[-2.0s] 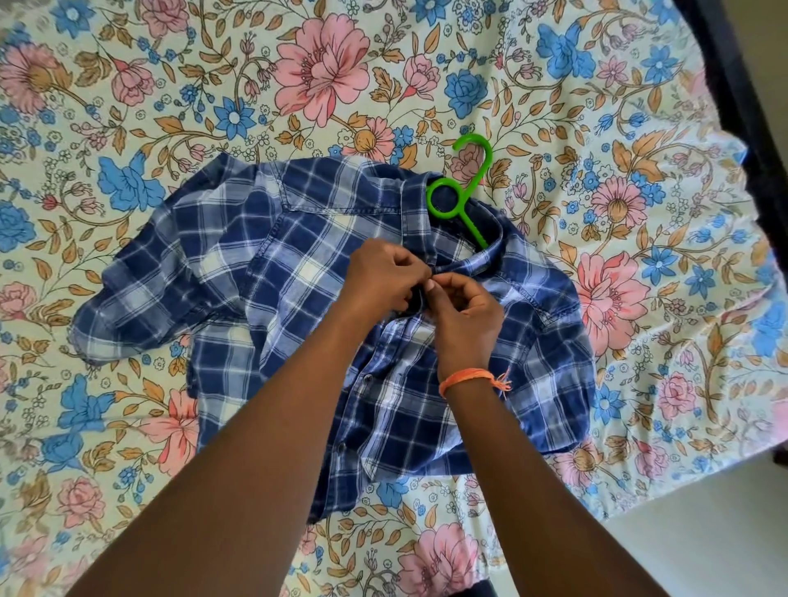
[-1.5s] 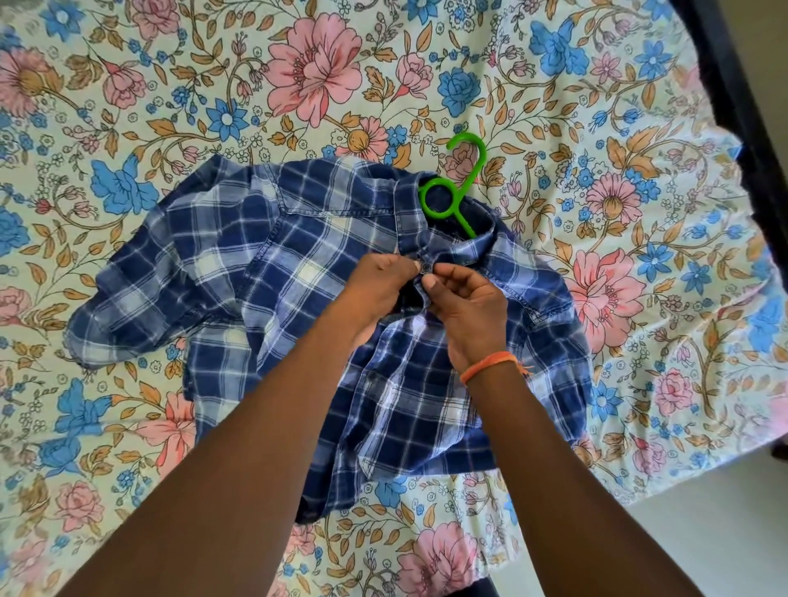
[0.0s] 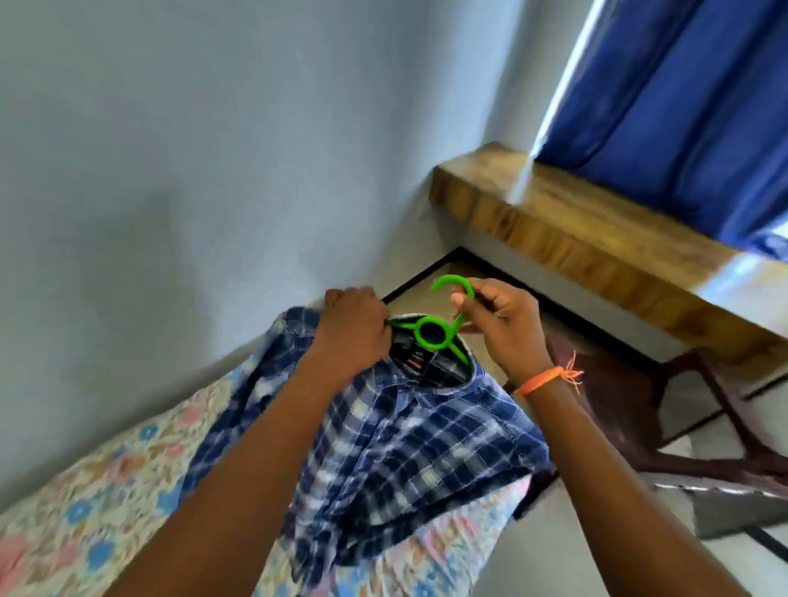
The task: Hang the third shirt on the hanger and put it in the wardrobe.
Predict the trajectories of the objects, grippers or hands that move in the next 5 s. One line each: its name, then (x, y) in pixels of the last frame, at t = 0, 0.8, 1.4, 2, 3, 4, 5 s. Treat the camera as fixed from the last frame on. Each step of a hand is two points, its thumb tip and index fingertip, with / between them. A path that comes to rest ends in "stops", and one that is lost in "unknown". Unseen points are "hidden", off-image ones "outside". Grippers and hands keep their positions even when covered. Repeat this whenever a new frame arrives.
blue plaid shirt: (388, 449) outside outside outside outside outside outside
green plastic hanger: (435, 330) outside outside outside hidden hidden hidden
left hand: (383, 323)/(379, 325) outside outside outside outside outside outside
right hand: (457, 299)/(451, 293) outside unknown

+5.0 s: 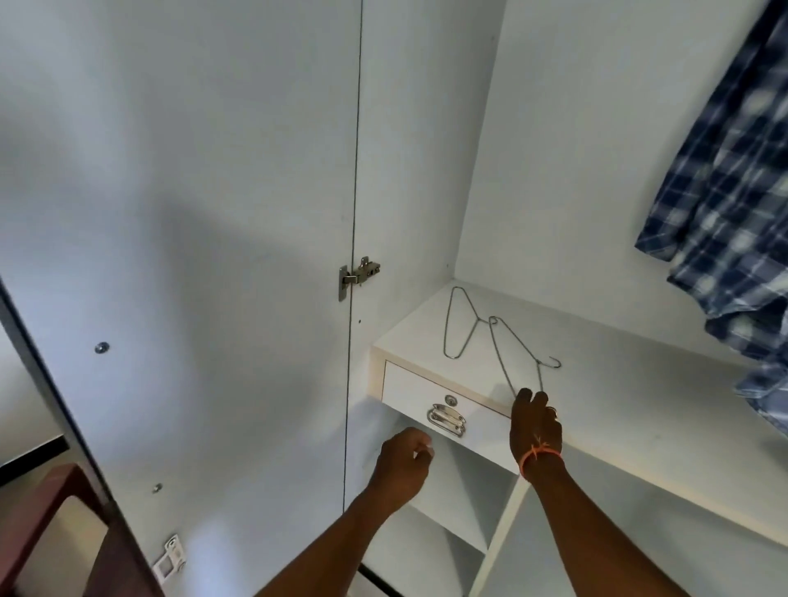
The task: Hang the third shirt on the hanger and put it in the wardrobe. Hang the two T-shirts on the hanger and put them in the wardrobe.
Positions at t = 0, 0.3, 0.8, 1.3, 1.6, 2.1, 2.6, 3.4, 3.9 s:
metal wire hanger: (518, 358) (540, 379) (494, 381) (366, 478) outside outside hidden hidden hidden
left hand: (427, 447)/(430, 443) (486, 419)/(488, 432) (475, 413)/(480, 406) (341, 557)/(351, 544) outside outside unknown
right hand: (529, 441)/(528, 423) (536, 422)/(531, 423) (528, 402)/(539, 402) (398, 456)/(383, 474) outside outside outside unknown

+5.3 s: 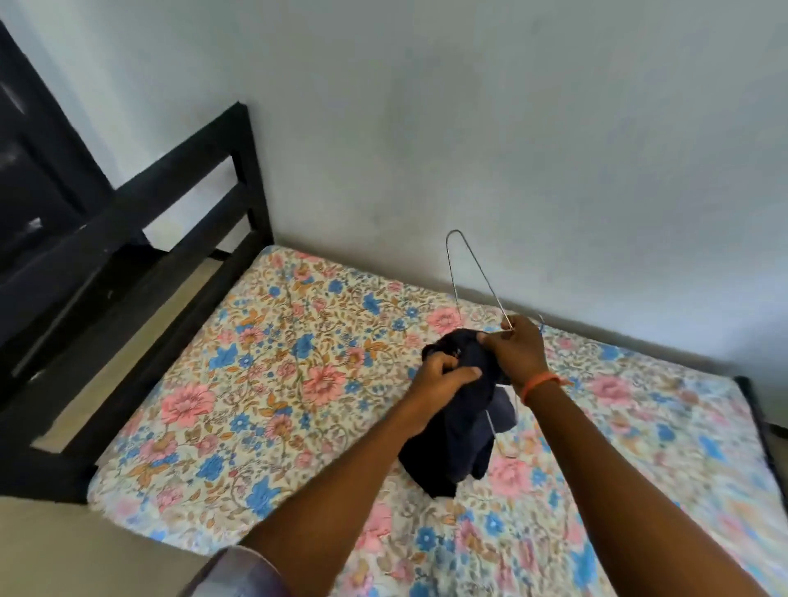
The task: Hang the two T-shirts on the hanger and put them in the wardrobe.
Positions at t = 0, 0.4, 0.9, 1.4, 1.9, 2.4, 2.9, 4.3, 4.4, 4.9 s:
metal wire hanger: (488, 322) (677, 280) outside outside outside outside outside (698, 283) (704, 277) (713, 267)
navy T-shirt with white lettering: (465, 406) (533, 358) (613, 391) (652, 332) (599, 362) (606, 381) (570, 371) (515, 393) (522, 396) (542, 410)
black T-shirt: (428, 468) outside stops
left hand: (475, 378)/(460, 375) (564, 351)/(551, 316) (589, 295)/(575, 298) (673, 395)/(645, 393) (613, 330)/(634, 348) outside (694, 305)/(753, 301) (692, 255)/(729, 211) (658, 246)/(711, 222) (732, 309)/(648, 329)
right hand: (479, 340)/(502, 334) (678, 305)/(720, 302) outside outside outside outside outside (632, 322)/(686, 281) (648, 310)/(706, 285) (687, 292)/(730, 274)

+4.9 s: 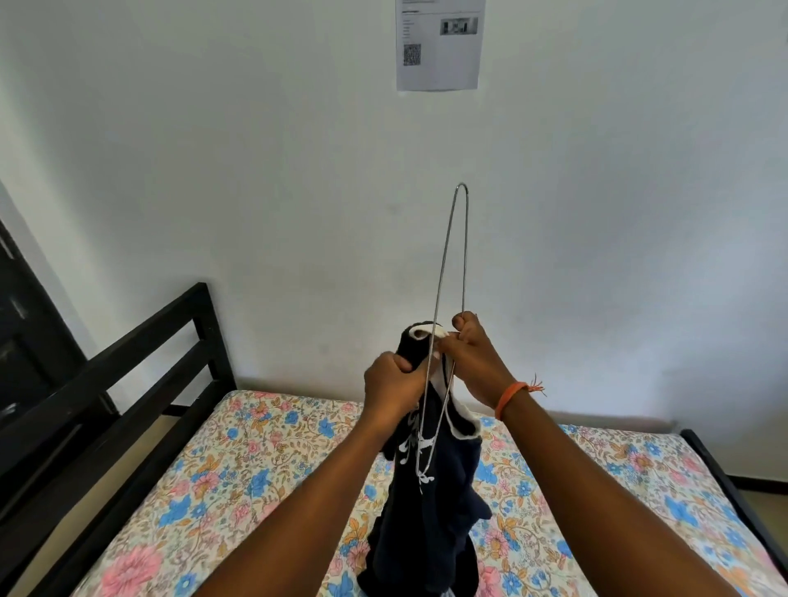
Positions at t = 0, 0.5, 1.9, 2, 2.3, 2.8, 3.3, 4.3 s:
metal wire hanger: (446, 330) (465, 330) (502, 332) (462, 335) (444, 361) (452, 364) (478, 367) (529, 359)
navy T-shirt with white lettering: (427, 474) (426, 467) (433, 482) (435, 476) (445, 473) (438, 488) (458, 471) (509, 470)
left hand: (444, 350)/(415, 375) (459, 355)/(441, 376) (435, 346)/(435, 363) (428, 335)/(432, 352) (400, 339)/(397, 344) (376, 404)/(369, 401) (395, 351)/(407, 352) (526, 418)/(480, 419)
right hand: (442, 348)/(452, 331) (458, 344)/(468, 329) (534, 319)/(511, 337) (492, 334)/(477, 356) (470, 358)/(474, 384) (471, 340)/(492, 369) (502, 357)/(516, 383) (512, 335)/(520, 360)

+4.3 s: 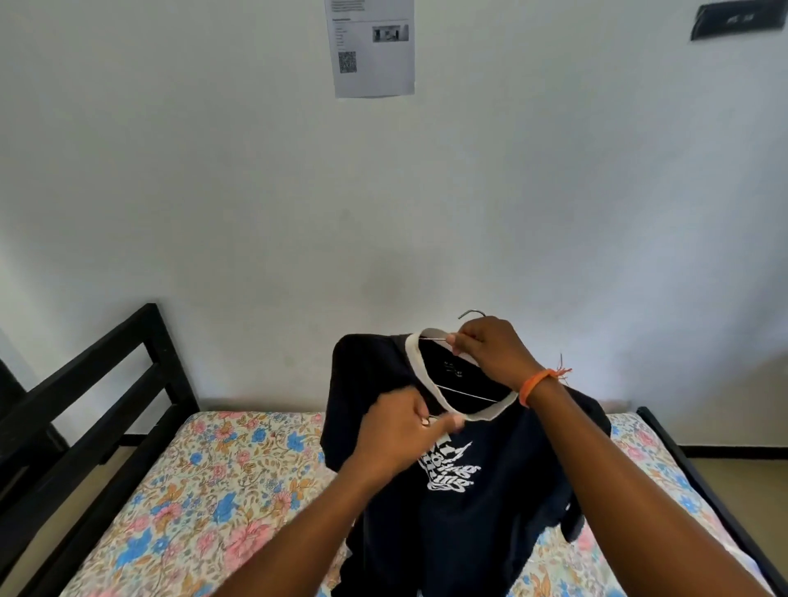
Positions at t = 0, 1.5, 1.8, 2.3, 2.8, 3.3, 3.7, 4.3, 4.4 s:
metal wire hanger: (465, 357) (541, 314) (646, 352) hidden hidden hidden hidden hidden hidden
navy T-shirt with white lettering: (449, 468) (491, 439) (516, 486) hidden hidden hidden hidden hidden hidden
left hand: (463, 415)/(422, 421) (446, 296)/(440, 303) (515, 311)/(514, 320) outside unknown
right hand: (448, 335)/(457, 358) (525, 287)/(514, 301) (706, 346)/(703, 312) unknown

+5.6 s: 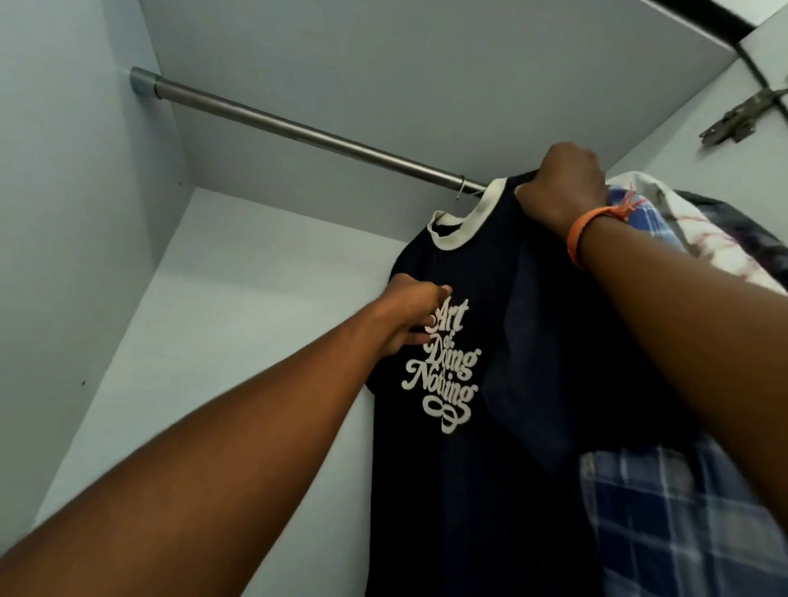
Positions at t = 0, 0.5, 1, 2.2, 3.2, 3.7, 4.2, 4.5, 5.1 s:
metal wire hanger: (461, 197) (550, 161) hidden hidden hidden hidden hidden hidden hidden
navy T-shirt with white lettering: (474, 382) (538, 449) (538, 449) hidden hidden hidden hidden hidden hidden
left hand: (451, 289)/(450, 298) (387, 571)/(398, 565) unknown
right hand: (534, 187)/(548, 179) (591, 480)/(645, 443) unknown

